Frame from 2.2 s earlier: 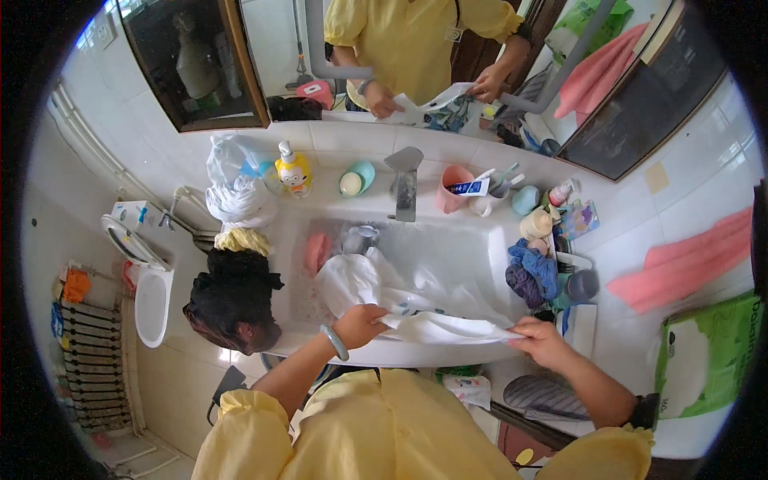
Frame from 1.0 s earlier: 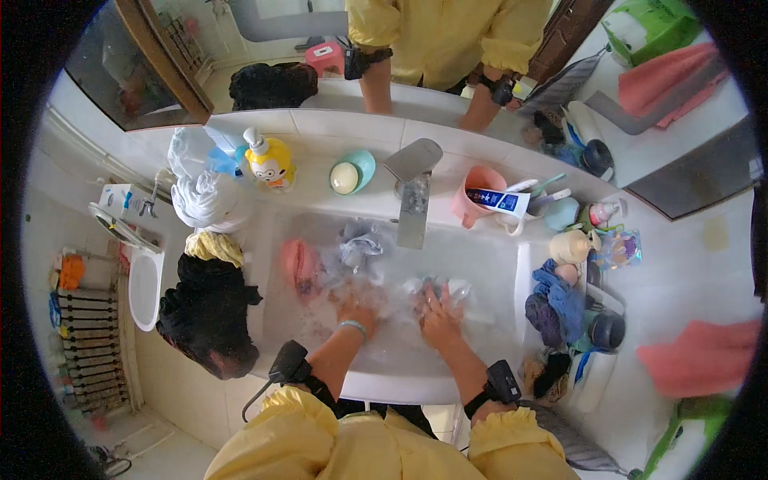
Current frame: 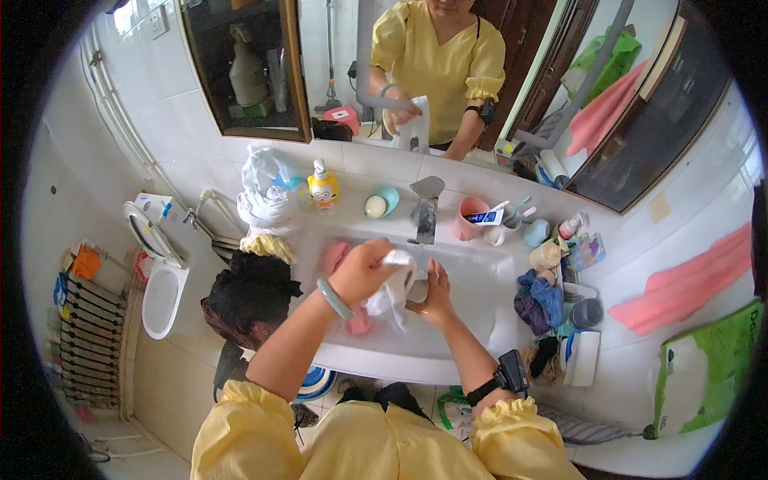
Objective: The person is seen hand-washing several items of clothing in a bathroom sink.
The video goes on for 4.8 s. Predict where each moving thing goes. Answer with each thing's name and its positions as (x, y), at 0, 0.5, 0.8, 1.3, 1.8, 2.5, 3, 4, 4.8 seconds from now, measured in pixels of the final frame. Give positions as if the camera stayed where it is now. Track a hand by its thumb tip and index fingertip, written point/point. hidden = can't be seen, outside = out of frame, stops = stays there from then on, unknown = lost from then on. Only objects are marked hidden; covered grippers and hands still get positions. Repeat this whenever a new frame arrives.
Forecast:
white printed shirt: (391, 288) (374, 287) (372, 283) (409, 199) (404, 292) (400, 312) (417, 282) (410, 239) (434, 279)
left hand: (399, 269)/(399, 262) (384, 241)/(390, 243) (318, 221)/(323, 220) (331, 85)/(347, 86) (395, 305)/(393, 279) (397, 319)/(385, 316) (400, 246)/(400, 242) (410, 299)/(360, 217) (448, 248)/(464, 229)
right hand: (408, 305)/(435, 260) (388, 303)/(392, 285) (469, 246)/(465, 247) (600, 152)/(609, 126) (445, 307)/(443, 283) (420, 322)/(422, 309) (451, 307)/(448, 298) (449, 186)/(461, 182) (486, 292)/(449, 291)

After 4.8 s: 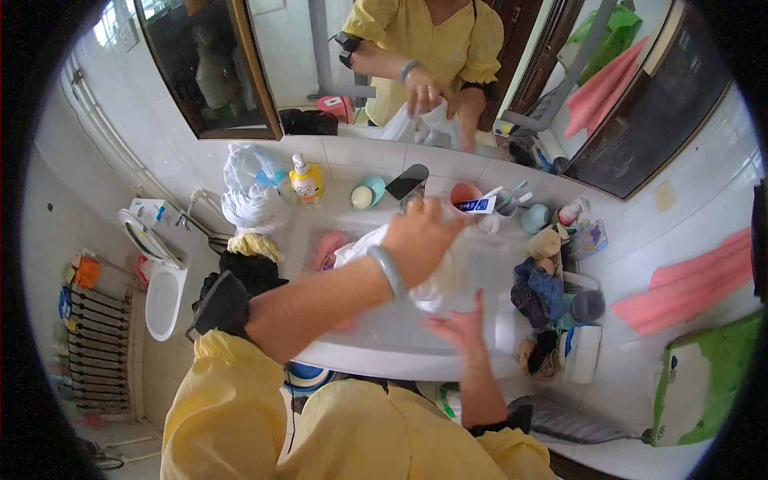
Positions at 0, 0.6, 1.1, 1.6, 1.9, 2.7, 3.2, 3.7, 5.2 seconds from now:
white printed shirt: (420, 278) (383, 286) (390, 293) (399, 291) (391, 301) (278, 269) (232, 207) (256, 215) (251, 225)
gray and pale blue garment: (413, 262) (413, 262) (413, 262) (413, 262) (413, 262) (413, 262) (413, 262) (413, 262) (428, 276)
left hand: (436, 245)/(453, 224) (345, 320)/(367, 293) (357, 254)/(376, 251) (378, 252)/(389, 258) (395, 277)/(396, 269) (259, 234)/(274, 239) (217, 190)/(216, 188) (267, 224)/(243, 216) (415, 306)/(400, 272)
right hand: (482, 286)/(444, 285) (419, 267)/(396, 262) (412, 282)/(389, 280) (430, 287)/(399, 293) (386, 327)/(385, 300) (296, 305)/(301, 253) (250, 237)/(238, 201) (277, 248)/(263, 224) (448, 252)/(437, 252)

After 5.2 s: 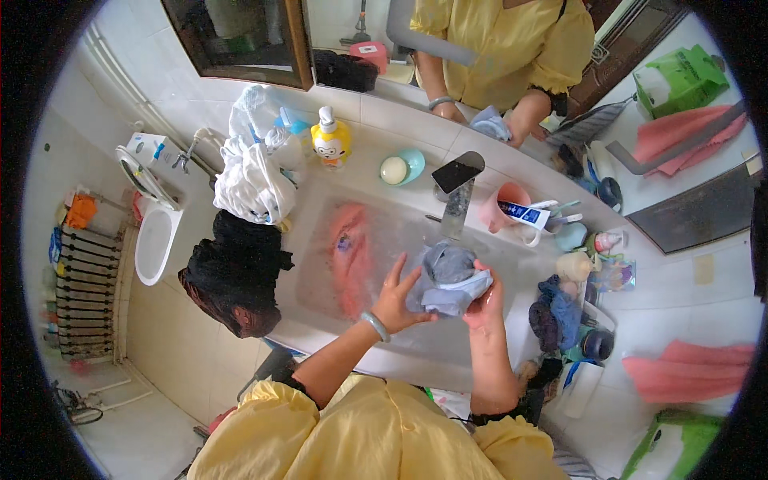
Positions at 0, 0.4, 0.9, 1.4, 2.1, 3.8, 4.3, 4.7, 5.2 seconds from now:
gray and pale blue garment: (450, 278) (431, 287) (440, 288) (400, 285) (404, 313) (401, 273) (402, 276) (397, 267) (388, 270)
left hand: (428, 308)/(420, 268) (445, 314)/(443, 307) (423, 299)/(419, 295) (396, 236)/(419, 255) (398, 281)/(391, 279) (341, 239)/(395, 247) (388, 269)/(387, 256) (375, 242)/(386, 248) (372, 253)/(380, 261)
right hand: (481, 261)/(466, 256) (459, 277)/(457, 270) (449, 273)/(455, 275) (394, 296)/(410, 279) (411, 280)/(433, 276) (416, 275)/(414, 253) (414, 273)/(412, 255) (391, 265)/(402, 252) (381, 267)/(389, 259)

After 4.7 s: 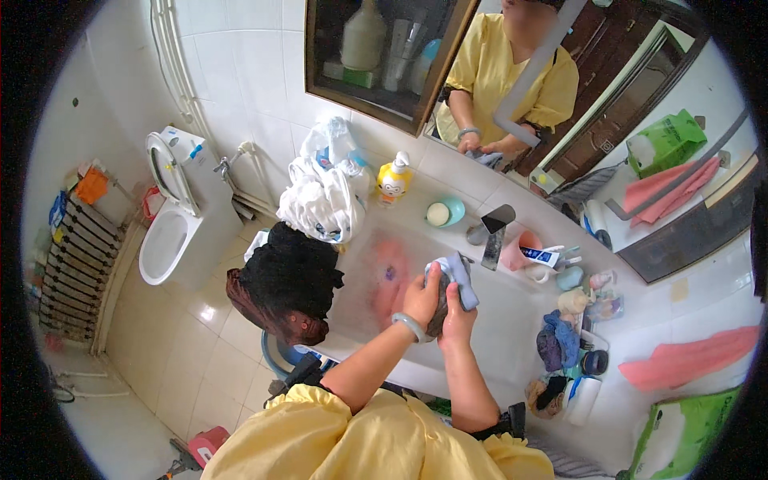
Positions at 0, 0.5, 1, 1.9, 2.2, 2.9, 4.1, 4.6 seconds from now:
gray and pale blue garment: (449, 288) (434, 293) (326, 172) (320, 183) stops
pink shirt: (389, 276) (389, 276) (389, 276) (407, 295) (436, 293) (449, 312) (505, 285) (491, 286)
left hand: (437, 265)/(435, 274) (422, 278)/(424, 287) (325, 161)/(304, 175) (374, 264)/(355, 235) (424, 313)/(422, 288) (414, 298)/(429, 279) (473, 255)/(469, 226) (430, 248)/(463, 221)
right hand: (450, 283)/(453, 277) (432, 289)/(434, 284) (441, 296)/(439, 292) (436, 296)/(435, 299) (473, 278)/(468, 281) (497, 308)/(502, 298) (571, 288)/(576, 274) (556, 290)/(560, 267)

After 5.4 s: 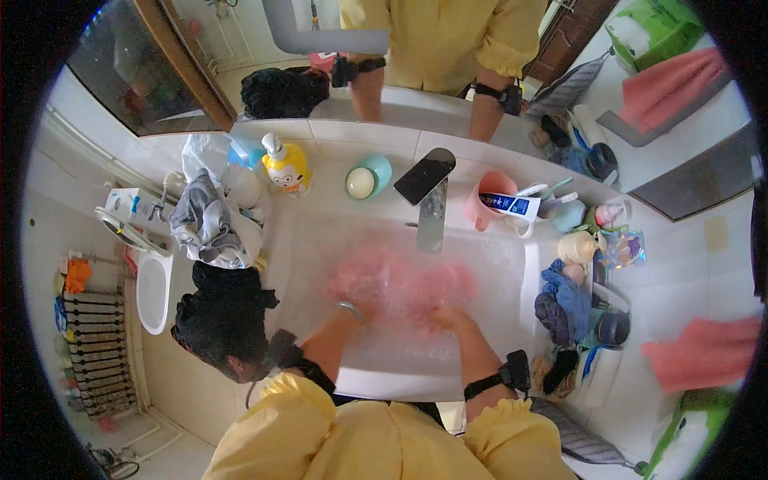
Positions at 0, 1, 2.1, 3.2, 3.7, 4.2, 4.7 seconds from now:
pink shirt: (402, 286) (437, 294) (391, 297) (503, 271) (376, 320) (356, 302) (390, 318)
left hand: (374, 299)/(373, 287) (317, 236)/(319, 201) (355, 293)/(353, 281) (383, 265)/(407, 228) (390, 369)/(400, 354) (312, 257)/(342, 255) (385, 296)/(391, 280)
right hand: (430, 313)/(426, 310) (595, 292)/(612, 266) (453, 300)/(452, 293) (631, 315)/(613, 285) (425, 310)/(381, 279) (396, 298)/(379, 292) (382, 331)/(375, 309)

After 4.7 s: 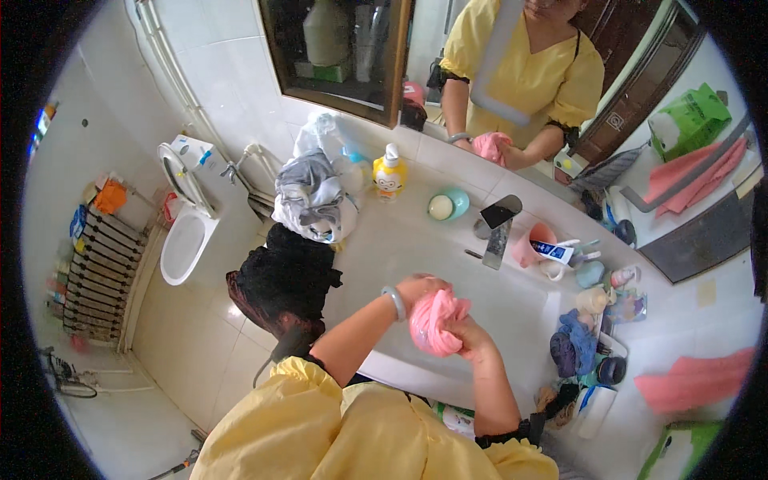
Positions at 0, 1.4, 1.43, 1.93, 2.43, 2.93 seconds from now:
pink shirt: (437, 322) (327, 188) (325, 189) (322, 188) (316, 186) (316, 186)
black and brown clothes bundle: (283, 281) (283, 281) (283, 281) (283, 281) (278, 285) (291, 310)
left hand: (439, 302)/(446, 290) (307, 167)/(299, 168) (305, 168)/(297, 168) (302, 172)/(282, 153) (233, 252)/(207, 245) (283, 304)/(255, 300)
right hand: (441, 321)/(433, 307) (353, 181)/(359, 191) (354, 183)/(358, 193) (326, 265)/(341, 255) (328, 275)/(343, 265) (323, 306)/(335, 286)

